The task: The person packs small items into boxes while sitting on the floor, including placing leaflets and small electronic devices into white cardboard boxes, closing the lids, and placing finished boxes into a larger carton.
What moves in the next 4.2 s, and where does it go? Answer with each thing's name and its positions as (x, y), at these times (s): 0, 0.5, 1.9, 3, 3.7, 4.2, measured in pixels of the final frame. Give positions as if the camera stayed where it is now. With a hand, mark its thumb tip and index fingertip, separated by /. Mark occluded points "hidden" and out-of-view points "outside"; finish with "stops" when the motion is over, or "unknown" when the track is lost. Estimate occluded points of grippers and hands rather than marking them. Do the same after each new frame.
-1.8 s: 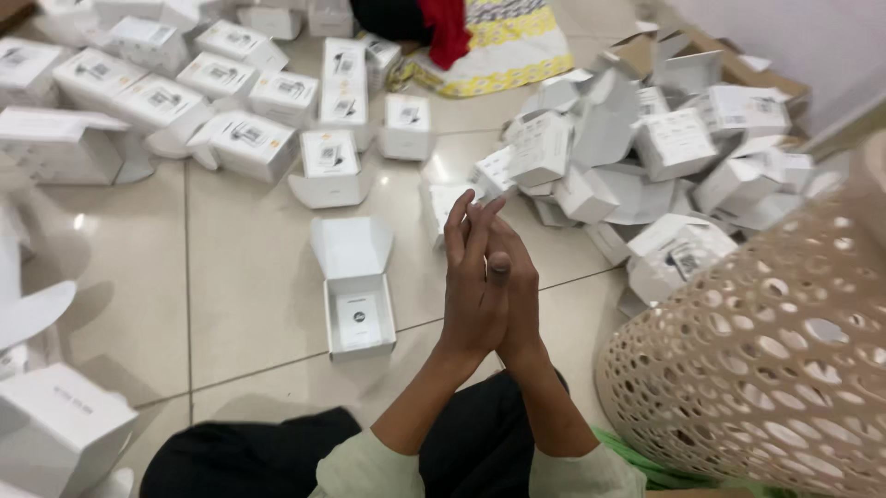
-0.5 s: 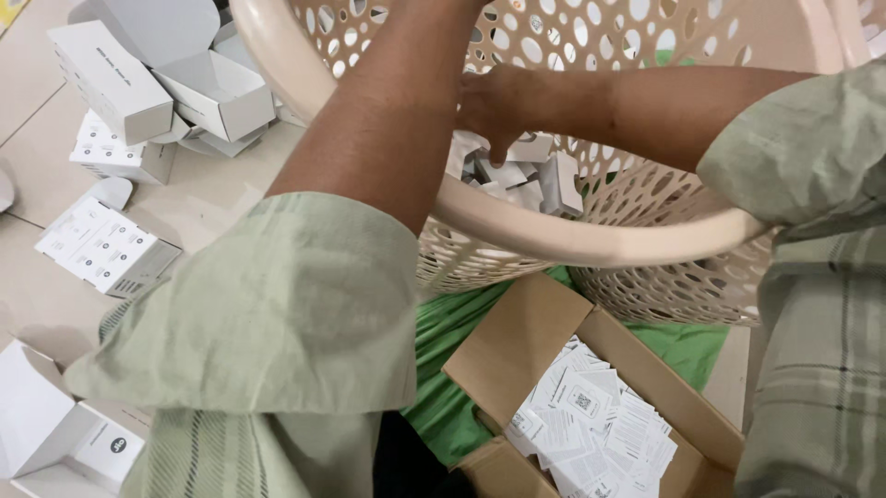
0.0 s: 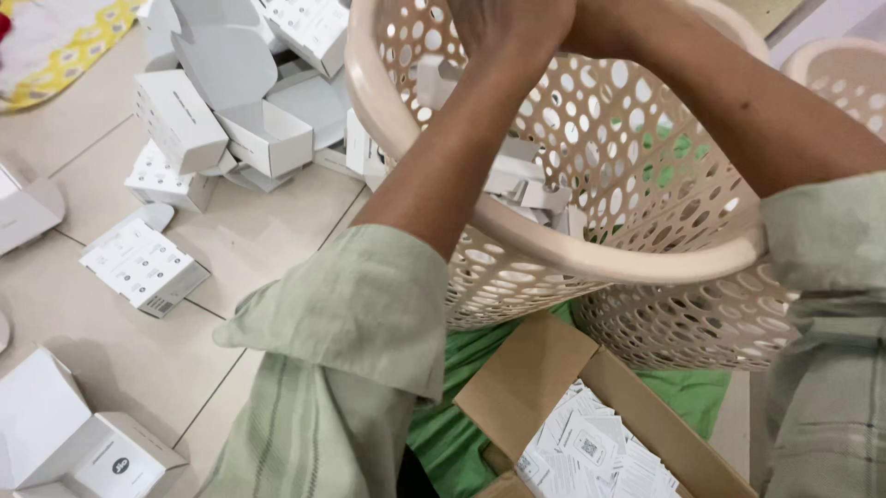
white cardboard insert with slot cutouts: hidden hidden (122, 391) (123, 383) (97, 398) (97, 398)

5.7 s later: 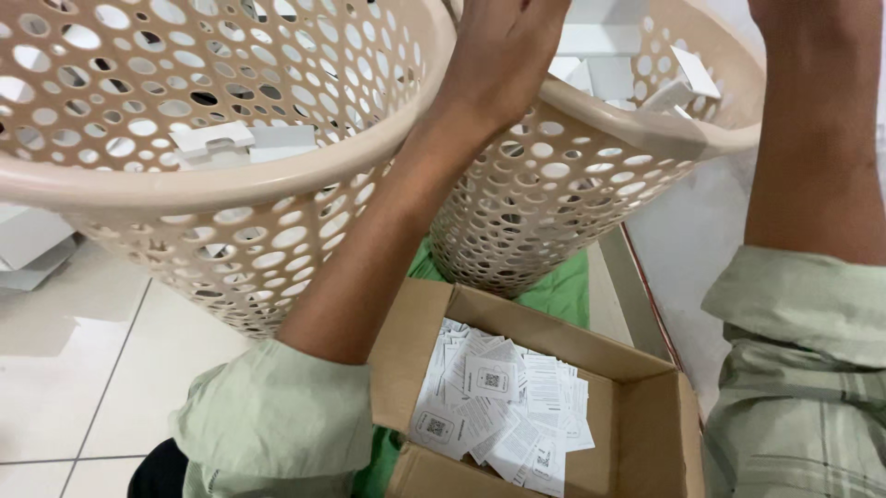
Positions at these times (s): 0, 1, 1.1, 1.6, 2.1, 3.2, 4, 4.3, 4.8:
left hand: outside/(533, 6) outside outside outside outside outside outside outside outside

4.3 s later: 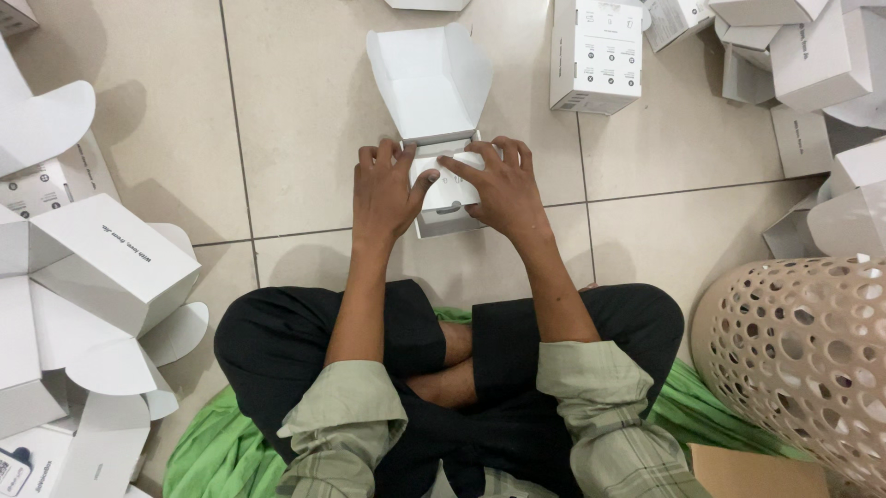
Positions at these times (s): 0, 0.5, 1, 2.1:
left hand: (439, 169)/(413, 147) (423, 153)/(412, 152) (425, 153)/(419, 163) (428, 168)/(408, 140)

